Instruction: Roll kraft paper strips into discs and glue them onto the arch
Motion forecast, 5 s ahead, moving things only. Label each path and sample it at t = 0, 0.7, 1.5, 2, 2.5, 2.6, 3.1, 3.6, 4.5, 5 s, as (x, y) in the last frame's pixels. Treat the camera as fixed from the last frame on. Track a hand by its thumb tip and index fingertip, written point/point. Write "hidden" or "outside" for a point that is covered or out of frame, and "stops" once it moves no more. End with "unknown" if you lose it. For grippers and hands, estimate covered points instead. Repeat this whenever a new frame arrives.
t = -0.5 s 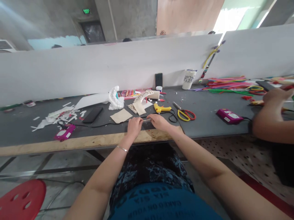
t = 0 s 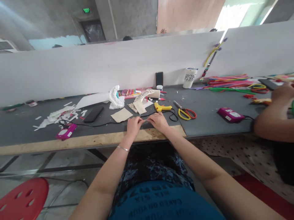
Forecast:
small kraft paper strip: (145, 120) (145, 120) (144, 119) (145, 120) (147, 122) (147, 124) (150, 124) (150, 111) (147, 102) (146, 101)
left hand: (143, 120)/(143, 122) (143, 119)/(144, 120) (143, 119)/(144, 118) (145, 120)/(144, 121) (146, 122)/(146, 123) (147, 124)/(146, 125) (149, 124)/(146, 127) (150, 111)/(148, 114) (147, 101)/(149, 104) (149, 105)/(152, 103)
right hand: (147, 120)/(147, 121) (148, 122)/(144, 120) (147, 121)/(144, 119) (147, 120)/(145, 120) (147, 120)/(147, 122) (148, 122)/(149, 124) (149, 122)/(151, 124) (149, 109)/(153, 112) (149, 102)/(149, 102) (149, 102)/(145, 101)

